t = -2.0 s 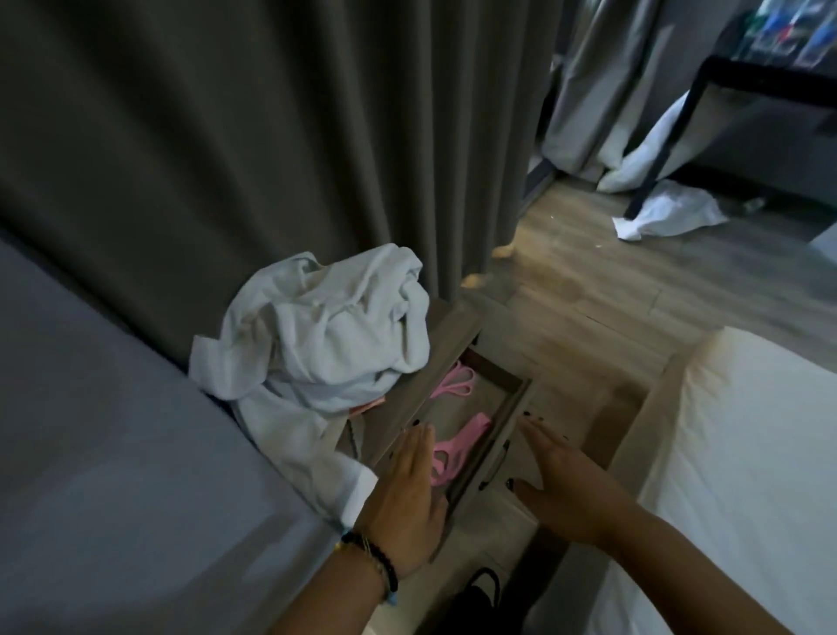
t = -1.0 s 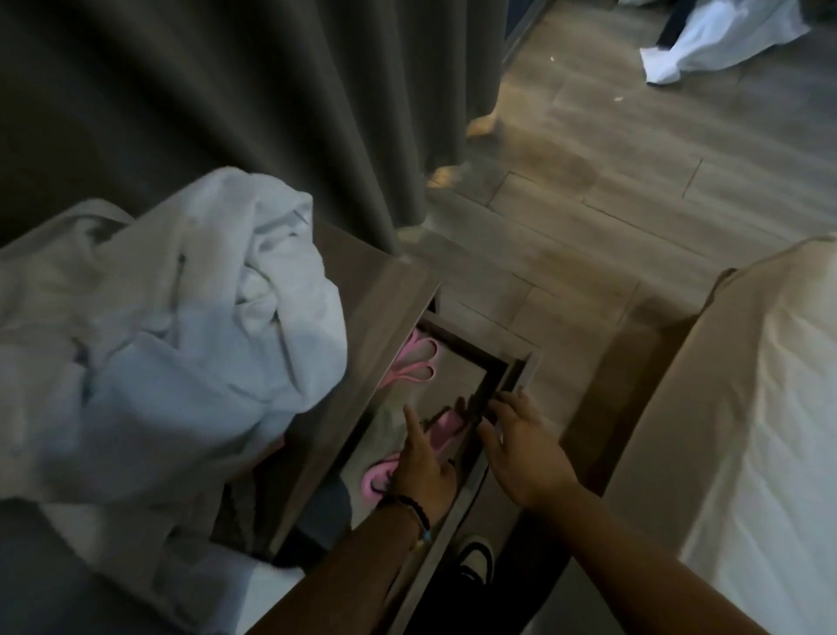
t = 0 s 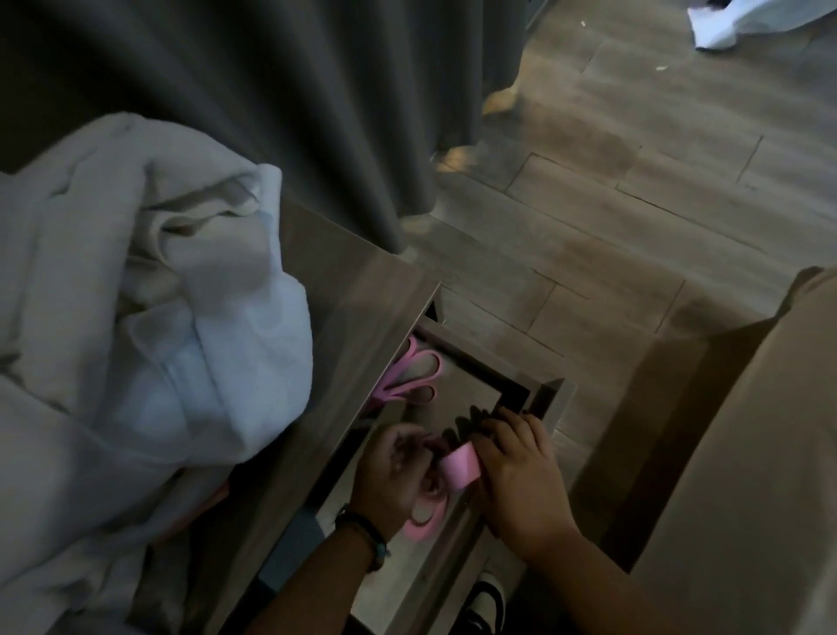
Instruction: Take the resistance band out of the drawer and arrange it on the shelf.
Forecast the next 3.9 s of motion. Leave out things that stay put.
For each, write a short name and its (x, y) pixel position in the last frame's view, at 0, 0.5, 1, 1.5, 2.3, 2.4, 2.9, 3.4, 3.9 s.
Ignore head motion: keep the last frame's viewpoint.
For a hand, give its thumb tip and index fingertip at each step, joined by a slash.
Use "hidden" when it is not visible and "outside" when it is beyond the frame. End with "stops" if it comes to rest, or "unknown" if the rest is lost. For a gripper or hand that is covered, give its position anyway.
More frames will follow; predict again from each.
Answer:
bundled pink loop resistance band: (403, 377) (389, 418) (390, 487) (319, 564) outside outside outside hidden hidden
pink heart-handled resistance band: (447, 474) (448, 484) (457, 499) (467, 486) (150, 279) (99, 248) outside outside outside
left hand: (423, 452)/(428, 434) (382, 435)/(353, 408) (389, 508)/(374, 472) (297, 539)/(320, 527) outside outside unknown
right hand: (465, 497)/(468, 451) (476, 496)/(475, 450) (455, 516)/(434, 491) (450, 535)/(390, 487) unknown

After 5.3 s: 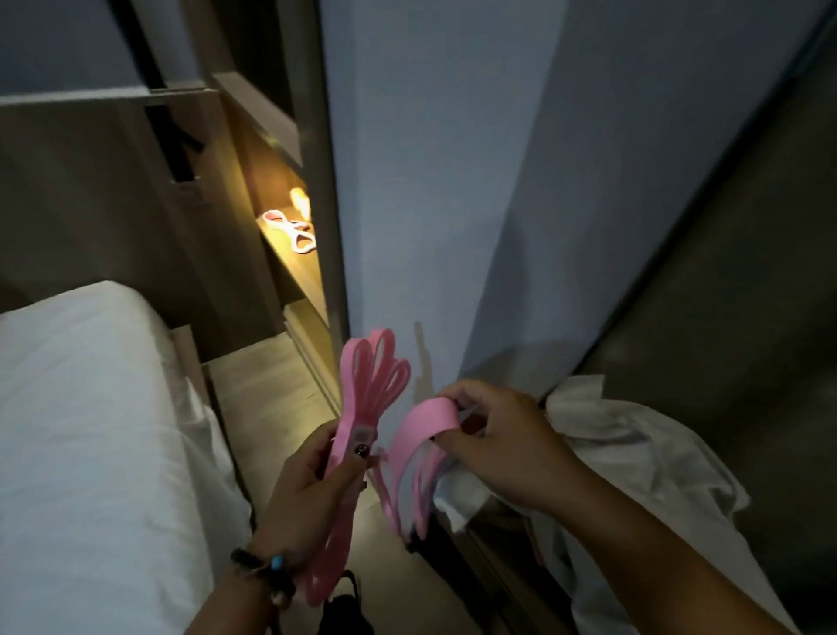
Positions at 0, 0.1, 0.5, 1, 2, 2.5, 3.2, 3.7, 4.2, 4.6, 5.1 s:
bundled pink loop resistance band: (356, 452) (321, 435) (229, 341) (177, 281) (218, 195) (255, 189) (262, 222) (237, 242) (223, 247) (281, 247) (318, 261)
pink heart-handled resistance band: (412, 443) (373, 426) (273, 337) (215, 245) (255, 184) (255, 203) (256, 228) (215, 255) (215, 264) (258, 248) (277, 237)
left hand: (359, 454)/(370, 422) (325, 434)/(337, 407) (233, 334)/(236, 311) (185, 281)/(181, 266) (220, 207)/(217, 194) (258, 195)/(259, 190) (265, 229)/(275, 220) (242, 249)/(254, 237) (230, 255)/(241, 242) (285, 254)/(297, 248) (318, 268)/(332, 264)
right hand: (429, 427)/(428, 408) (387, 411)/(386, 390) (276, 330)/(280, 311) (216, 246)/(231, 239) (259, 184)/(254, 177) unknown

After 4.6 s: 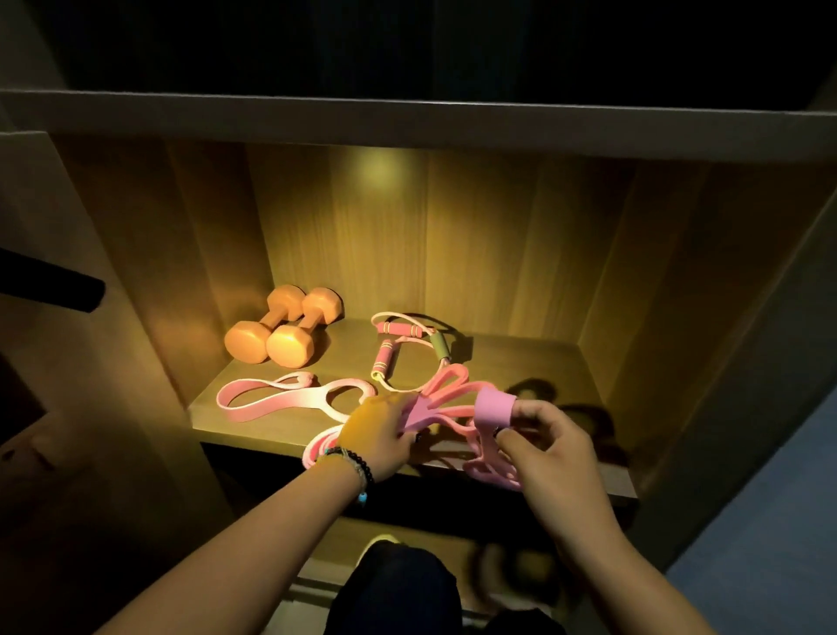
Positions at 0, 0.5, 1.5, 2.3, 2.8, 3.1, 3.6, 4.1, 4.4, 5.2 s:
bundled pink loop resistance band: (412, 416) (452, 403) (427, 411) stops
pink heart-handled resistance band: (489, 436) (488, 378) (300, 366) (289, 427) (288, 436) (257, 443) (277, 409) (240, 412) (228, 409) (253, 384)
pink heart-handled resistance band: (298, 397) (298, 397) (298, 397) (298, 397) (298, 397) (298, 397) (298, 397) (298, 397) (335, 389) (386, 372)
left hand: (420, 426)/(430, 399) (450, 414)/(460, 392) (349, 439)/(335, 405) (267, 452)/(274, 436) (256, 420)/(251, 411) (258, 414)/(254, 411) (241, 378)/(261, 371) (200, 391)/(213, 379) (185, 390)/(197, 382) (222, 357)/(234, 360)
right hand: (495, 432)/(492, 405) (500, 378)/(492, 357) (306, 314)/(308, 279) (363, 355)/(346, 339) (372, 429)/(369, 431) (255, 472)/(257, 414) (288, 429)/(294, 390) (291, 420)/(278, 383) (301, 411)/(272, 373) (380, 352)/(404, 335)

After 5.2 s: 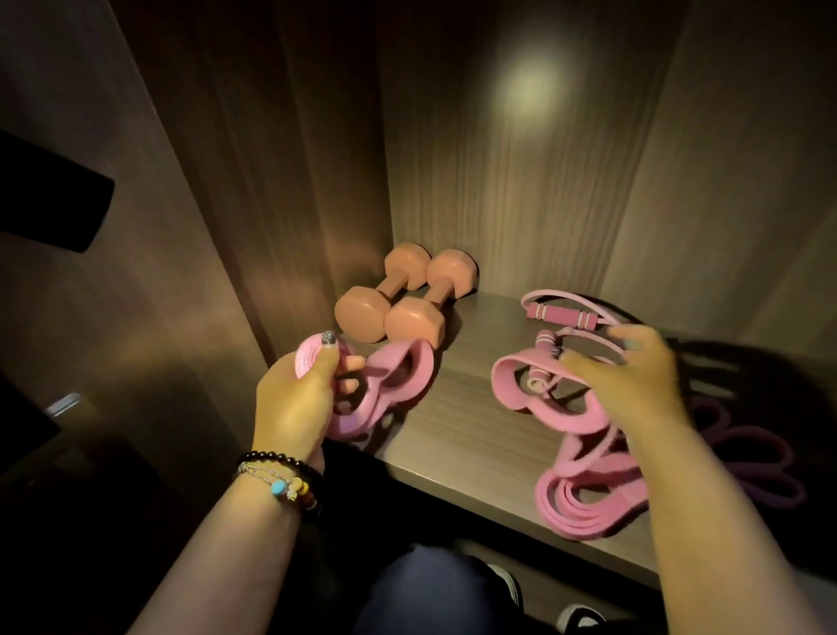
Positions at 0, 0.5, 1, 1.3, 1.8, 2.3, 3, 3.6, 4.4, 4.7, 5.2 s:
pink heart-handled resistance band: (373, 386) (411, 388) (383, 391) (379, 386) (387, 397) (378, 386) stops
pink heart-handled resistance band: (562, 386) (630, 421) (630, 421) (630, 421) (630, 421) (630, 421) (630, 421) (628, 423) (671, 415) (706, 399) (594, 488)
left hand: (333, 340)/(349, 346) (342, 298)/(397, 329) (311, 313)/(347, 331) (304, 315)/(328, 358) (343, 363)/(338, 341) (328, 362)/(327, 327) (366, 417)/(373, 367) (514, 440)/(502, 364) (678, 431)/(681, 405) (683, 372)/(681, 359) (546, 419)/(551, 423)
right hand: (561, 355)/(598, 331) (413, 420)/(401, 334) (373, 435)/(369, 363) (394, 417)/(400, 386) (408, 432)/(409, 389) (422, 405)/(422, 369) (444, 392)/(456, 310) (660, 464)/(651, 408) (758, 492)/(751, 449) (693, 470)/(734, 392) (612, 424)/(629, 387)

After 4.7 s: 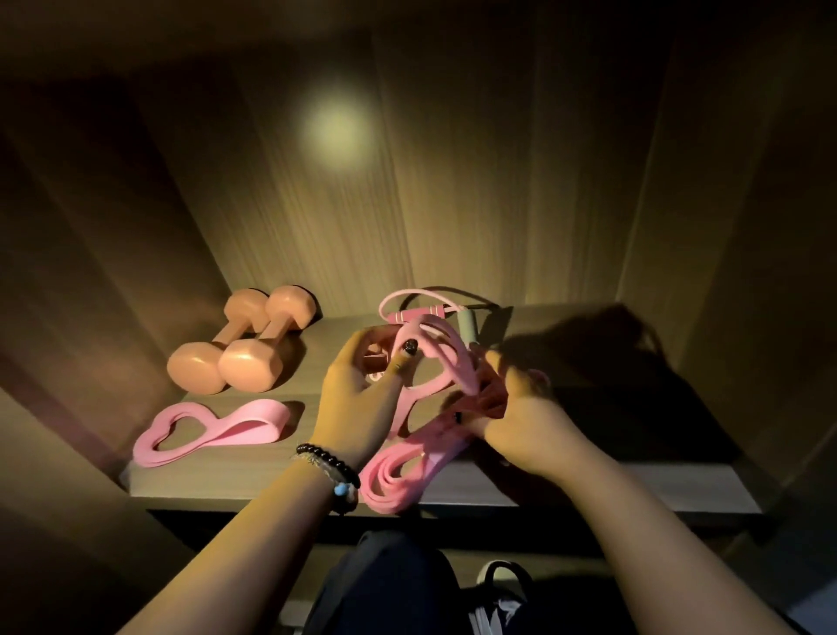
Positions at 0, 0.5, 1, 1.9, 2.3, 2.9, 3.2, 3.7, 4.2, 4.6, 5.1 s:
pink heart-handled resistance band: (435, 360) (399, 456) (376, 451) (387, 446) (364, 445) (375, 431) (378, 441) (365, 425) (352, 440) (327, 451) (238, 382)
left hand: (410, 345)/(408, 336) (340, 413)/(347, 415) (337, 407)/(319, 378) (354, 402)/(347, 402) (362, 394)/(371, 375) (331, 370)/(378, 372) (376, 400)/(403, 416) (339, 394)/(354, 361) (334, 405)/(362, 350) (296, 374)/(330, 346) (157, 333)/(215, 315)
right hand: (461, 416)/(483, 347) (408, 400)/(424, 366) (402, 384)/(419, 361) (411, 345)/(395, 310) (373, 402)/(349, 323) (386, 357)/(385, 327) (392, 386)/(355, 354) (389, 353)/(368, 322) (344, 376)/(345, 361) (343, 374)/(335, 354) (252, 385)/(287, 381)

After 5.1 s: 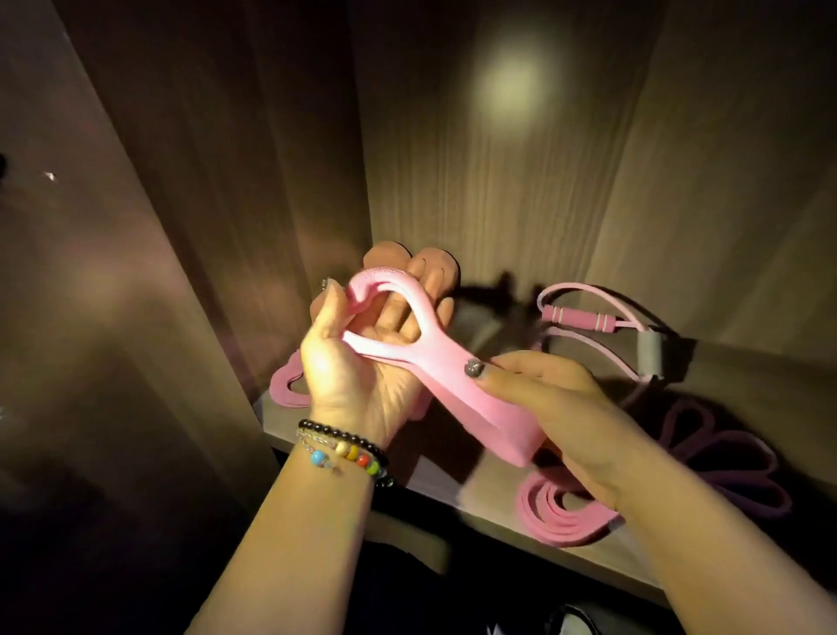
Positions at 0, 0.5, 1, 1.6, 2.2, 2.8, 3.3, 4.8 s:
bundled pink loop resistance band: (615, 491) (615, 491) (615, 491) (615, 491) (615, 491) (615, 491) (615, 491) (686, 484)
pink heart-handled resistance band: (438, 360) (362, 346) (351, 379) (352, 380) (353, 381) (358, 384) (352, 387) (366, 386)
left hand: (354, 276)/(410, 269) (321, 307)/(309, 298) (301, 349)/(297, 342) (295, 343)/(298, 336) (297, 349)/(297, 333) (296, 358)/(301, 347) (302, 351)/(297, 337) (649, 502)/(638, 459)
right hand: (470, 374)/(469, 368) (408, 318)/(413, 307) (380, 335)/(378, 342) (374, 411)/(377, 379) (387, 406)/(373, 369) (404, 412)/(398, 387) (403, 411)/(389, 396) (633, 396)/(619, 372)

